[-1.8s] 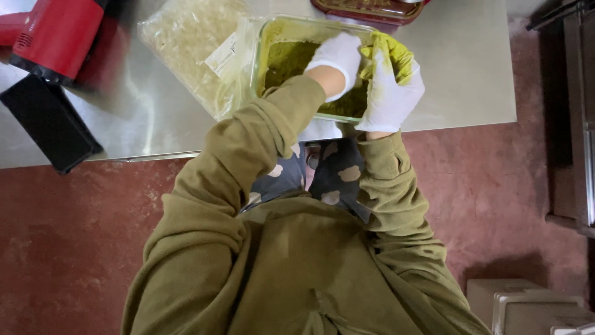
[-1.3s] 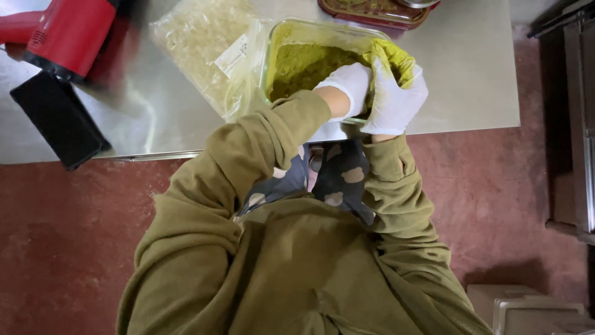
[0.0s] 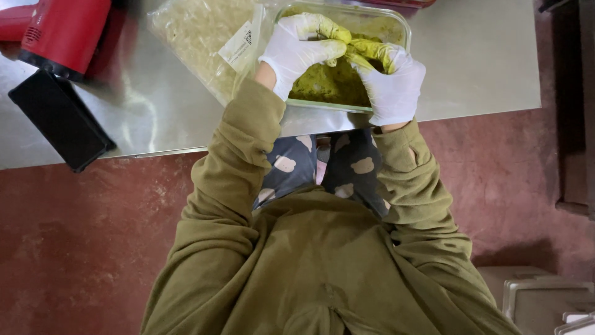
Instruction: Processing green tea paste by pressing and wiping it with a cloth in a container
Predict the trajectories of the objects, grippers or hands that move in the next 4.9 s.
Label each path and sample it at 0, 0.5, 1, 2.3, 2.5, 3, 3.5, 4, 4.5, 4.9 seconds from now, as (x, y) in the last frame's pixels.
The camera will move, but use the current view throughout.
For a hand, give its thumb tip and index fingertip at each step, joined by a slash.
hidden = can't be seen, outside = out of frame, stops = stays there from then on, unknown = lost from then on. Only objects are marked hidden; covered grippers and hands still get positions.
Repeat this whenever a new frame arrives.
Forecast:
small capsule: (348, 47) (349, 47) (345, 34) (341, 27) (340, 26) (340, 27) (338, 26) (336, 20) (333, 16) (330, 12)
left hand: (346, 49)/(347, 38) (346, 50)/(346, 39) (340, 38)/(341, 27) (337, 31)/(336, 17) (334, 29)/(336, 16) (338, 30)/(336, 17) (334, 28)/(334, 15) (330, 22)/(330, 9) (328, 17)/(329, 4) (323, 14)/outside
right hand: (351, 55)/(356, 42) (350, 54)/(357, 41) (351, 63)/(355, 52) (332, 72)/(337, 56) (321, 95)/(319, 69) (335, 76)/(342, 46) (323, 87)/(330, 65) (349, 26)/(336, 19) (369, 26)/(347, 30) (353, 27)/(347, 28)

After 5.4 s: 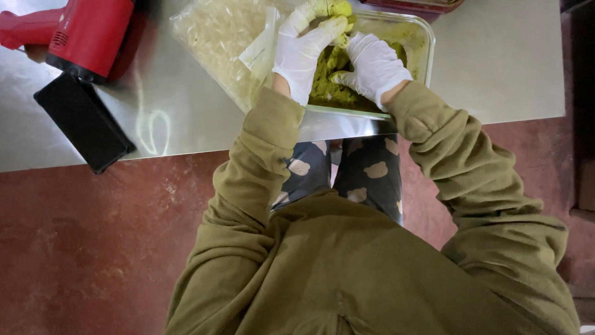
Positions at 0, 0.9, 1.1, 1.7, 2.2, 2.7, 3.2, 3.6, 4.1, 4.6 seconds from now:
left hand: (344, 23)/(341, 6) (347, 25)/(345, 9) (346, 25)/(344, 9) (346, 23)/(344, 9) (352, 28)/(350, 13) (350, 27)/(346, 13) (351, 25)/(349, 10) (352, 28)/(350, 13) (353, 29)/(353, 17) (352, 30)/(351, 19)
right hand: (335, 78)/(339, 37) (330, 76)/(345, 39) (333, 65)/(331, 25) (359, 28)/(360, 30) (374, 17)/(366, 21) (358, 52)/(361, 42) (353, 38)/(357, 38) (371, 23)/(360, 25) (374, 22)/(364, 21) (371, 19)/(367, 23)

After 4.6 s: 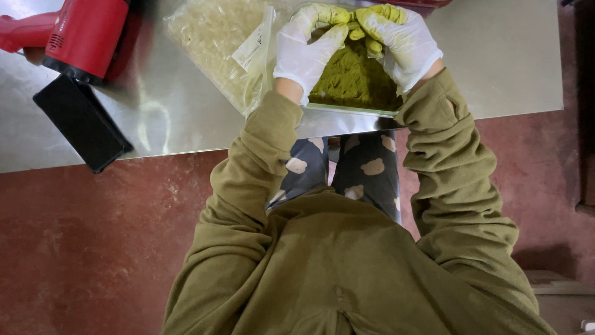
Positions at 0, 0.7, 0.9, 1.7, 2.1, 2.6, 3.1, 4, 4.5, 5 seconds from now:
small capsule: (352, 22) (349, 23) (348, 23) (354, 28) (350, 27) (349, 31) (348, 36) (351, 34) (350, 39) (353, 45)
left hand: (343, 28)/(342, 18) (343, 27)/(339, 17) (342, 28)/(339, 19) (347, 32)/(344, 19) (338, 31)/(341, 18) (345, 37)/(351, 12) (353, 47)/(356, 11) (354, 42)/(356, 11) (350, 44)/(358, 15) (348, 53)/(355, 24)
right hand: (362, 17)/(358, 21) (357, 18)/(360, 21) (354, 19)/(357, 16) (358, 18)/(358, 14) (352, 24)/(356, 21) (354, 31)/(351, 25) (351, 33)/(349, 28) (357, 31)/(351, 23) (349, 41)/(351, 32) (350, 46)/(352, 38)

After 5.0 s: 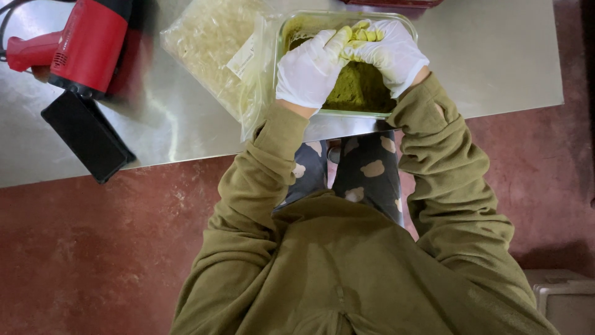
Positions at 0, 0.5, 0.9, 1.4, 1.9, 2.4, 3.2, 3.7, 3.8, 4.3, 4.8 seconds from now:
small capsule: (344, 49) (341, 48) (343, 43) (345, 36) (348, 28) (361, 14) hidden hidden hidden hidden hidden
left hand: (341, 57)/(345, 29) (343, 57)/(345, 29) (328, 25)/(324, 4) (316, 22)/(315, 2) (341, 40)/(344, 17) (343, 56)/(350, 11) (328, 37)/(338, 12) (312, 29)/(320, 4) (286, 18)/(276, 2) (256, 95)/(251, 85) (260, 114)/(250, 107)
right hand: (341, 51)/(342, 43) (337, 54)/(338, 42) outside/(350, 15) (331, 54)/(335, 68) (350, 27)/(345, 28) (364, 20)/(354, 16) outside outside (367, 23)/(400, 56) (346, 79)/(348, 70) (341, 96)/(338, 78)

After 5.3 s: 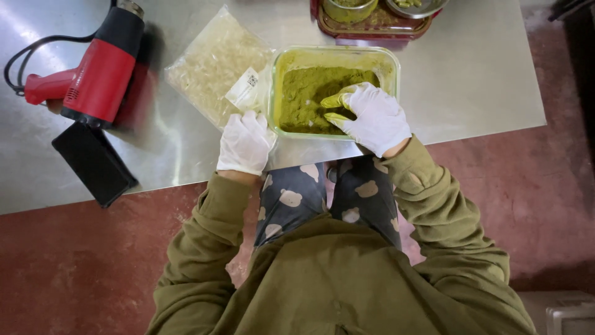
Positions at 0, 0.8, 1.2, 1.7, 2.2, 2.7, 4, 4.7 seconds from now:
small capsule: hidden hidden hidden (335, 105) (347, 91) (348, 91) (364, 82) (360, 70)
left hand: (265, 125)/(261, 126) (268, 136)/(264, 121) (261, 128)/(256, 122) (334, 115)/(333, 103) (346, 99)/(342, 86) (348, 93)/(348, 82) (354, 91)/(363, 84) (357, 60)/(345, 68)
right hand: (328, 120)/(332, 107) (328, 117)/(331, 107) (330, 114)/(333, 106) (341, 101)/(344, 100) (356, 90)/(356, 76) (361, 84)/(360, 80) (370, 72)/(352, 66) (360, 72)/(348, 60)

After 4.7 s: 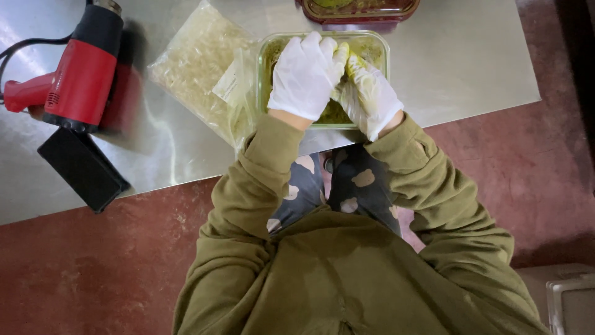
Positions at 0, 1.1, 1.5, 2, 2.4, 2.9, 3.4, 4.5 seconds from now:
small capsule: (347, 56) (309, 45) (305, 43) (308, 45) (314, 52) hidden hidden hidden
left hand: (343, 46)/(331, 55) (304, 53)/(310, 40) (299, 48)/(302, 36) (301, 51)/(307, 39) (311, 57)/(312, 42) (308, 92)/(309, 93) (303, 95)/(320, 85) (340, 109)/(350, 110)
right hand: (347, 58)/(334, 47) (337, 42)/(313, 42) (338, 65)/(319, 45) (335, 61)/(316, 58) (332, 62)/(327, 52) (343, 59)/(337, 41) (349, 50)/(344, 29) (347, 55)/(345, 44)

